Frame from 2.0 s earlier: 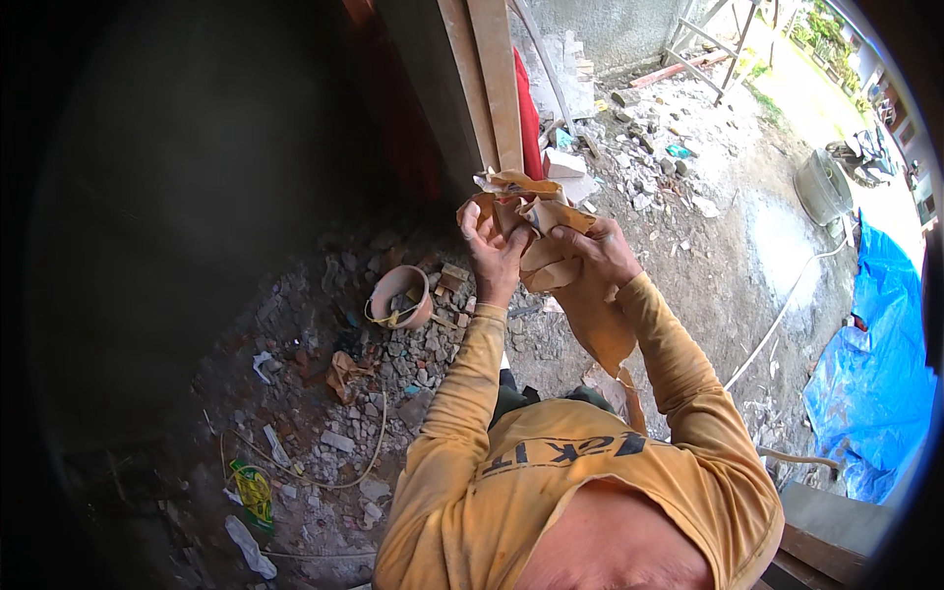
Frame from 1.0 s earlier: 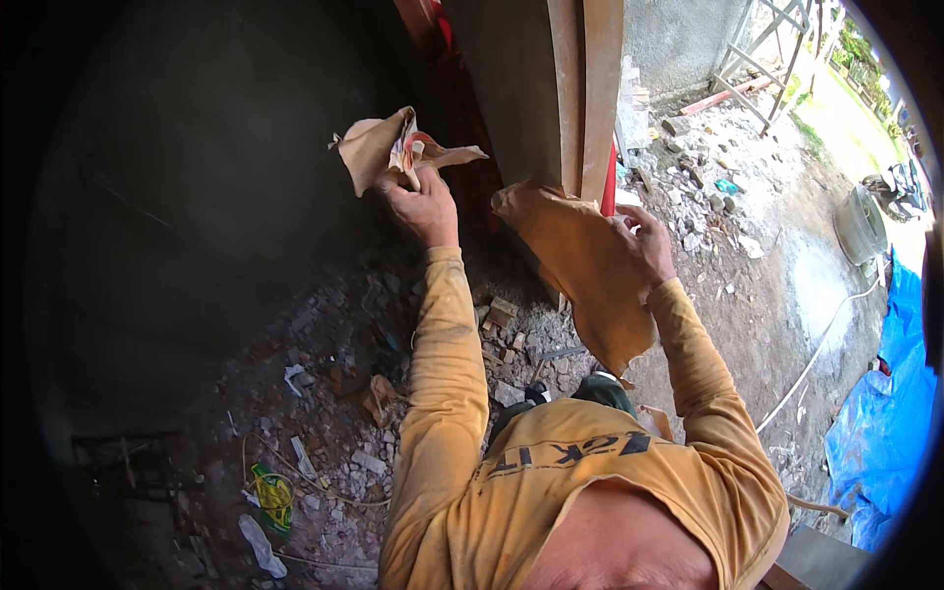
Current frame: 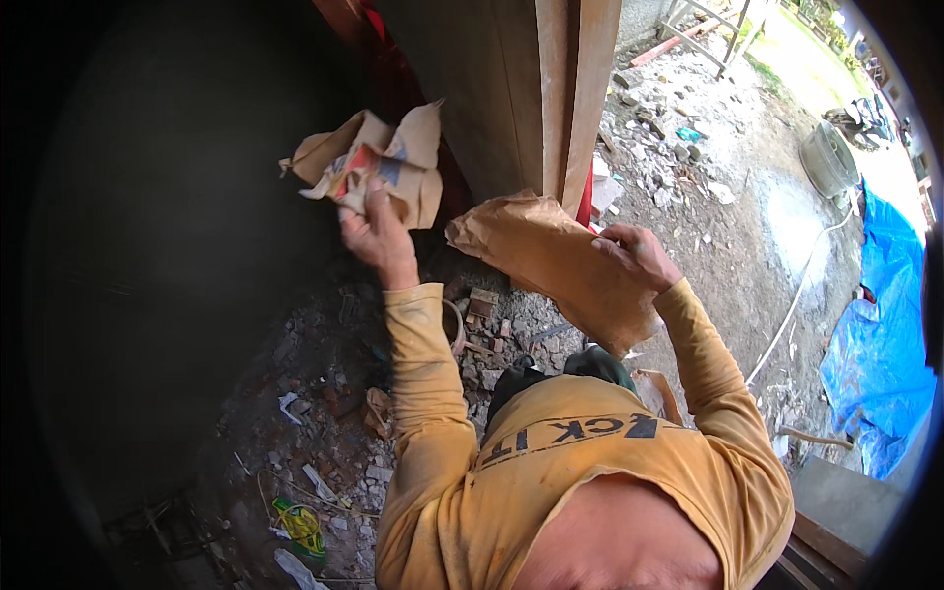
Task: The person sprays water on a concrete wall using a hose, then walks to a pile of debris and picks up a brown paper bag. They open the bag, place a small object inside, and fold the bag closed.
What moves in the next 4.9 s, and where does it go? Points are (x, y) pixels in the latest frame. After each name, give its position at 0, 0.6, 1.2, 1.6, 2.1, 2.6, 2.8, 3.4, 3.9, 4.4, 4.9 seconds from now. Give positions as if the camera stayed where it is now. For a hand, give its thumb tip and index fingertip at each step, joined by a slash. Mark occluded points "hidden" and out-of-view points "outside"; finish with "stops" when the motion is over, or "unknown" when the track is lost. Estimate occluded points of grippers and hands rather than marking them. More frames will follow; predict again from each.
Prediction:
large brown paper sheet: (561, 263) (432, 192) (403, 226) (360, 301) (379, 386) (475, 389) (535, 399) (705, 417) (768, 437) (764, 435) (791, 408)
crumpled printed brown paper scrap: (372, 167) (421, 361) (463, 366) (378, 418) (410, 531) (443, 511) (439, 463) (424, 462) (551, 416) (661, 379) (776, 358)
left hand: (371, 181)/(367, 177) (392, 350)/(392, 343) (443, 325)/(424, 309) (341, 373)/(342, 391) (376, 486)/(365, 495) (429, 486)/(414, 489) (432, 428)/(419, 428) (399, 439)/(410, 440) (552, 369)/(552, 385) (680, 339)/(665, 348) (794, 357)/(795, 347)
right hand: (600, 241)/(603, 241) (473, 168)/(475, 154) (419, 211)/(444, 175) (434, 201)/(423, 186) (430, 298)/(421, 272) (459, 376)/(455, 367) (513, 372)/(494, 365) (735, 460)/(742, 446) (779, 474)/(781, 467) (773, 463)/(774, 463) (797, 424)/(794, 437)

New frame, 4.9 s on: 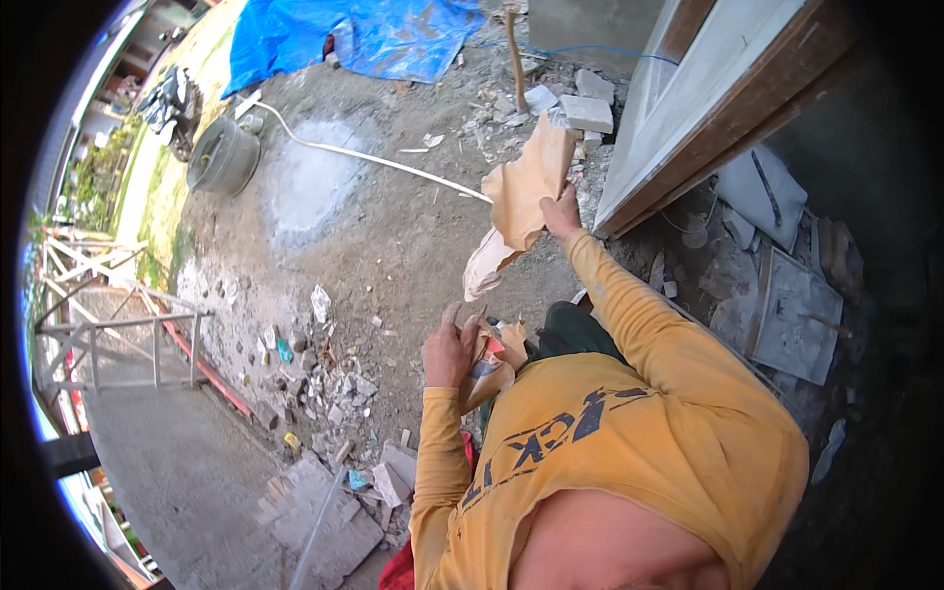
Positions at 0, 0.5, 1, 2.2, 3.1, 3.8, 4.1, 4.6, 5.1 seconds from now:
large brown paper sheet: (521, 204) (565, 239) (747, 305) (825, 149) (755, 171) stops
crumpled printed brown paper scrap: (493, 358) (517, 347) (685, 338) (805, 143) (740, 175) (764, 197) (764, 203) (773, 179) (750, 177)
left hand: (476, 320)/(459, 309) (529, 319)/(519, 309) (710, 304)/(705, 298) (807, 144)/(808, 133) (743, 156)/(740, 155) (759, 182)/(757, 186) (766, 199)/(763, 199) (736, 187)/(743, 182) (742, 191)/(745, 188)
right hand: (543, 200)/(557, 184) (579, 275)/(580, 274) (757, 331)/(759, 334) (841, 176)/(839, 166) (754, 204)/(758, 195) (766, 197)/(764, 194) (769, 206)/(767, 204) (778, 195)/(780, 185) (752, 187)/(752, 179)

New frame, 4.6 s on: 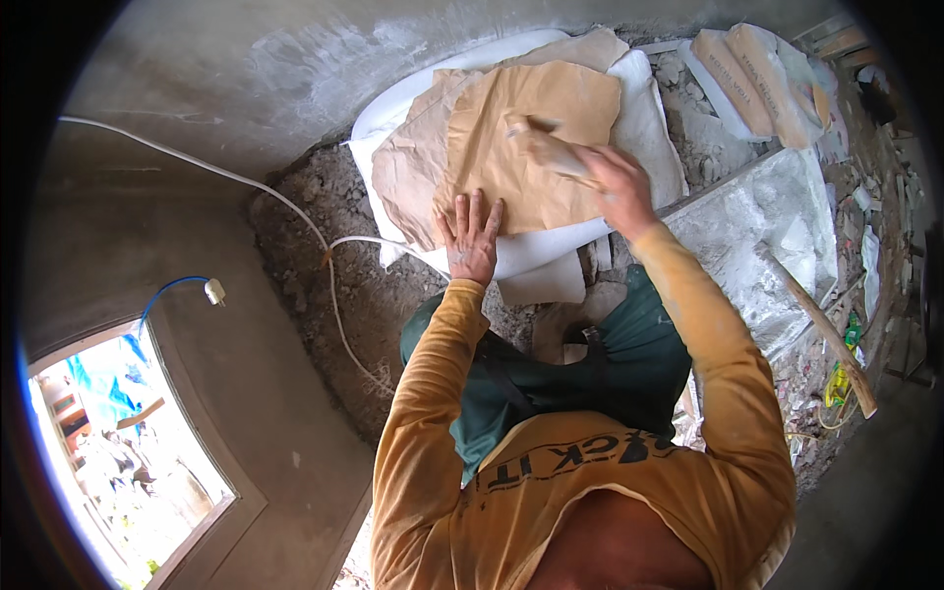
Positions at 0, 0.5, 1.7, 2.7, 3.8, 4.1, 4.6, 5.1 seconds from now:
large brown paper sheet: (504, 145) (498, 146) (507, 149) (516, 139) (511, 134) (513, 131) (523, 157) (468, 131)
crumpled printed brown paper scrap: (549, 150) (500, 180) (486, 160) hidden hidden hidden hidden hidden
left hand: (490, 231)/(499, 201) (500, 242)/(506, 225) (500, 223)/(500, 186) (502, 194)/(512, 164) (492, 153)/(494, 128) (515, 168)/(512, 147) (529, 179)/(531, 169) (505, 165)/(490, 157)
right hand: (594, 177)/(581, 148) (523, 197)/(510, 179) (515, 182)/(528, 180) (529, 176)/(533, 148) (535, 155)/(555, 138) (534, 178)/(540, 146) (547, 173)/(541, 172) (531, 242)/(559, 148)

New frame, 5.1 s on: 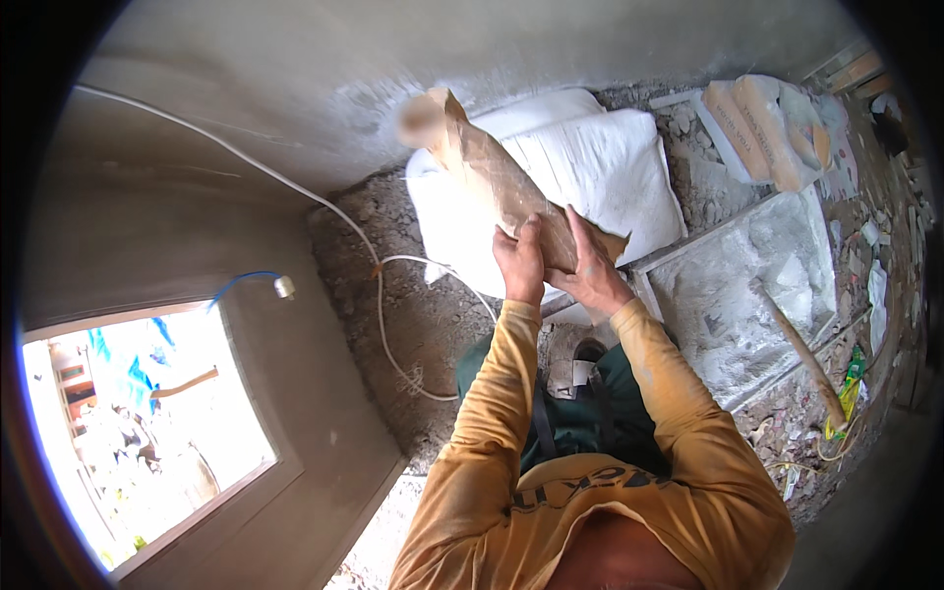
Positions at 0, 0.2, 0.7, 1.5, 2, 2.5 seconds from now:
large brown paper sheet: (509, 192) (474, 186) hidden hidden hidden hidden
right hand: (548, 274)/(572, 208) (557, 316)/(582, 214) unknown

